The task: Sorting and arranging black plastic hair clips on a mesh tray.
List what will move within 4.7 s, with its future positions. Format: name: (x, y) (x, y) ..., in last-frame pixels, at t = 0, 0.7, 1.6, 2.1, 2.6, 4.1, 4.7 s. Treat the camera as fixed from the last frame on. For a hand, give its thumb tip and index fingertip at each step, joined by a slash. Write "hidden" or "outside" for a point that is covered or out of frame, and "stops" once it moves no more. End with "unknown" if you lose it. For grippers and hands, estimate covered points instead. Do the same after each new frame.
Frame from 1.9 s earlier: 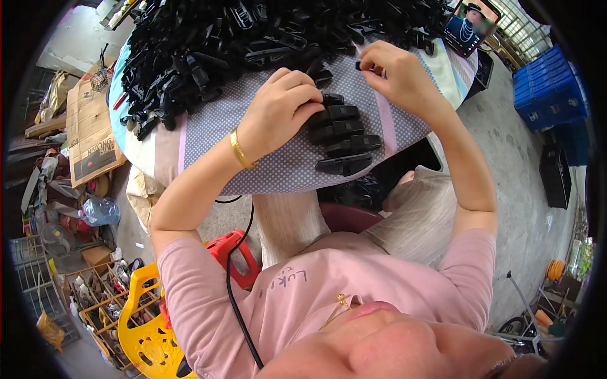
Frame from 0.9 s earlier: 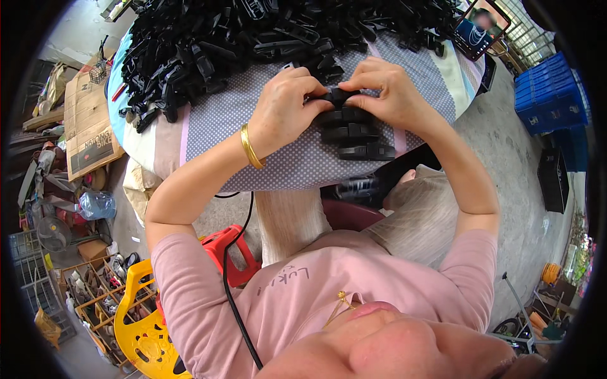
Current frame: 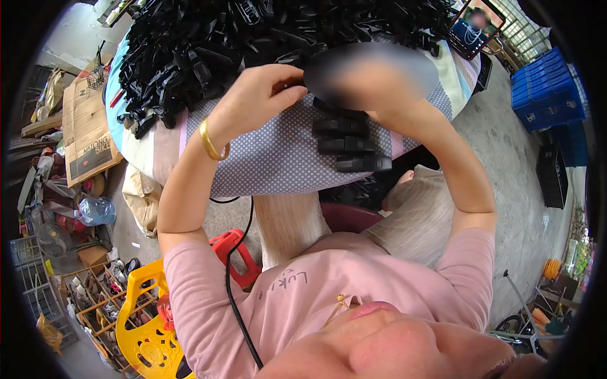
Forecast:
black plastic hair clip: hidden hidden (328, 103) (333, 128) stops
black plastic hair clip: hidden hidden hidden (304, 59) (300, 54) (328, 91) (332, 112)
left hand: (299, 89)/(302, 77) (307, 100)/(323, 85) (317, 111)/(316, 98) (301, 68)/(299, 46) (301, 65)/(292, 43) (322, 99)/(315, 89) (289, 52)/(298, 30)
right hand: (351, 98)/(335, 83) (355, 105)/(347, 93) (346, 108)/(339, 92) (332, 76)/(330, 63) (360, 73)/(369, 64) (352, 95)/(351, 81) (321, 80)/(314, 64)

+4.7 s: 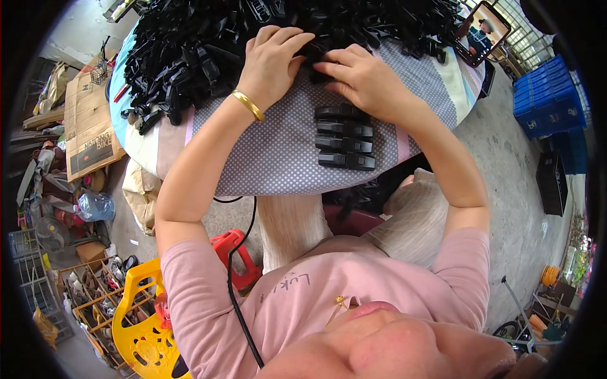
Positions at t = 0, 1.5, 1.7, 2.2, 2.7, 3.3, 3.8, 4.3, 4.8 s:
black plastic hair clip: hidden (335, 95) (336, 94) (333, 94) (339, 102) (348, 122) stops
black plastic hair clip: hidden hidden hidden hidden hidden (304, 56) (338, 91) (338, 91) (346, 105)
left hand: (298, 53)/(308, 32) (323, 98)/(330, 86) (324, 98)/(329, 86) (320, 99)/(319, 88) (320, 99)/(321, 87) (288, 65)/(286, 56) (319, 96)/(317, 88) (324, 97)/(322, 89) (245, 77)/(210, 44)
right hand: (330, 83)/(323, 67) (348, 84)/(348, 79) (347, 73)/(346, 70) (363, 97)/(362, 81) (353, 102)/(349, 91) (353, 68)/(347, 55) (358, 91)/(349, 77) (352, 94)/(347, 81) (360, 108)/(358, 99)

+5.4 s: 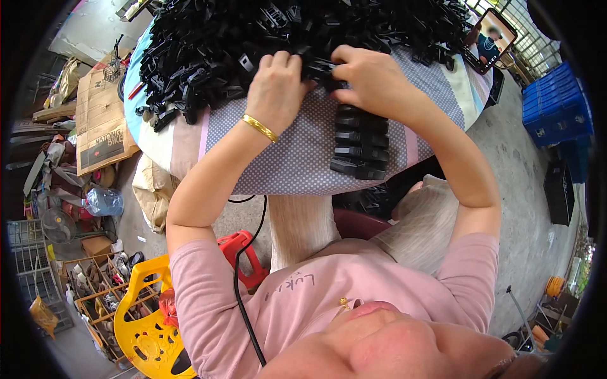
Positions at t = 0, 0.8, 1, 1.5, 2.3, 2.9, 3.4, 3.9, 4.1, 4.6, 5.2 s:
black plastic hair clip: (356, 111) (388, 113) (391, 131) stops
black plastic hair clip: hidden (339, 86) (342, 99) (341, 99) (357, 106) (367, 125) stops
black plastic hair clip: hidden hidden hidden hidden hidden (361, 64) (361, 95) (366, 107) (363, 106) (370, 108) (372, 130)
left hand: (306, 81)/(297, 63) (328, 84)/(332, 78) (335, 108)/(337, 100) (334, 106)/(337, 90) (341, 111)/(339, 102) (347, 66)/(356, 53) (348, 98)/(349, 90) (354, 110)/(354, 98) (354, 111)/(352, 99) (359, 113)/(358, 103) (308, 63)/(306, 56)
right hand: (337, 92)/(340, 76) (384, 102)/(390, 95) (383, 113)/(387, 108) (388, 100)/(384, 90) (369, 109)/(366, 94) (383, 90)/(379, 67) (388, 91)/(388, 80) (399, 95)/(400, 76) (393, 110)/(386, 90) (383, 115)/(376, 100) (398, 81)/(398, 65)

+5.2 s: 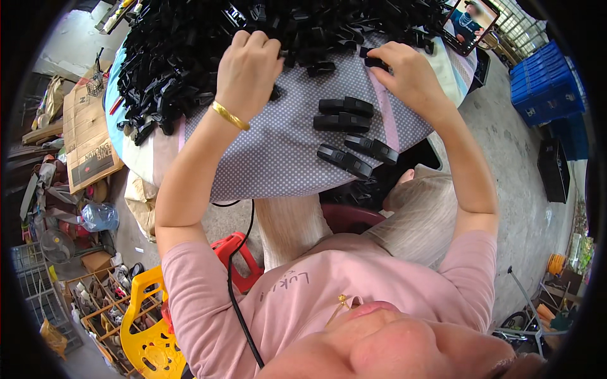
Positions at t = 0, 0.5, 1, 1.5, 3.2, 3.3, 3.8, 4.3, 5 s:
black plastic hair clip: hidden (316, 95) (340, 100) (340, 100) (367, 140) stops
left hand: (277, 61)/(274, 55) (319, 94)/(310, 80) (335, 113)/(334, 102) (326, 113)/(318, 104) (333, 82)/(322, 36) (328, 81)/(336, 41) (323, 85)/(329, 56) (326, 95)/(290, 112) (328, 122)/(324, 107)
right hand: (373, 70)/(372, 54) (359, 107)/(348, 92) (375, 90)/(369, 70) (360, 104)/(350, 88) (354, 131)/(349, 100) (347, 102)/(347, 77) (353, 97)/(350, 76) (365, 100)/(356, 77) (372, 117)/(365, 101)

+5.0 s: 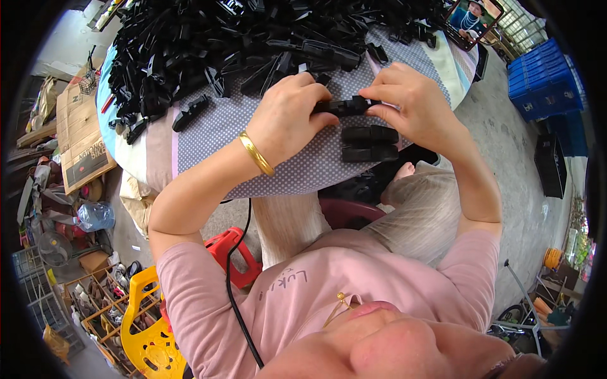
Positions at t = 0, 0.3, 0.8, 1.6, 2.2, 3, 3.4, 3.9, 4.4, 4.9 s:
black plastic hair clip: (341, 106) (343, 107) (356, 162) stops
black plastic hair clip: hidden hidden hidden (344, 86) (343, 99) (346, 101) (347, 109) (357, 146) stops
black plastic hair clip: hidden hidden hidden hidden hidden hidden hidden (284, 65) (315, 88) (337, 99)
left hand: (329, 117)/(323, 101) (330, 117)/(323, 104) (326, 95)/(309, 85) (336, 97)/(334, 80) (331, 107)/(330, 93) (326, 109)/(323, 98) (333, 115)/(329, 102) (284, 72)/(273, 59) (312, 76)/(315, 53) (318, 106)/(325, 89)
right hand: (374, 111)/(367, 95) (372, 110)/(366, 93) (347, 68)/(347, 42) (387, 51)/(391, 39) (376, 72)/(377, 60) (381, 106)/(376, 90) (365, 112)/(361, 96) (350, 76)/(348, 54) (363, 114)/(353, 95) (368, 101)/(358, 80)

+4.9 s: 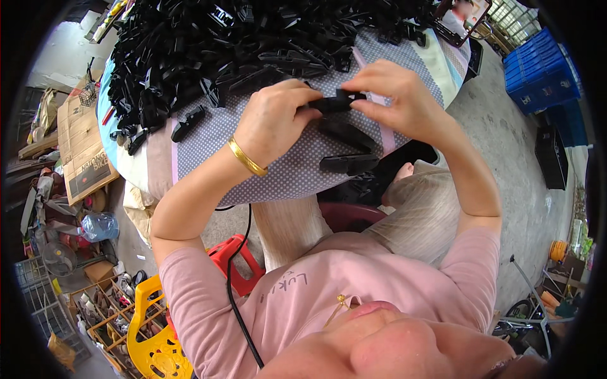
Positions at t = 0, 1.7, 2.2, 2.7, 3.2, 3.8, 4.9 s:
black plastic hair clip: (329, 103) (332, 127) stops
black plastic hair clip: hidden (326, 109) (327, 106) (326, 105) (334, 116) (331, 124) (331, 124)
black plastic hair clip: hidden hidden hidden hidden hidden (276, 93) (320, 100)
left hand: (311, 111)/(317, 95) (316, 108)/(316, 98) (314, 114)/(314, 100) (307, 113)/(308, 98) (314, 122)/(311, 109) (278, 97)/(262, 78) (304, 111)/(296, 99)
right hand: (360, 103)/(348, 84) (350, 81)/(339, 76) (338, 90)/(336, 88) (358, 106)/(354, 90) (349, 114)/(343, 97) (297, 95)/(287, 79) (341, 105)/(331, 88)

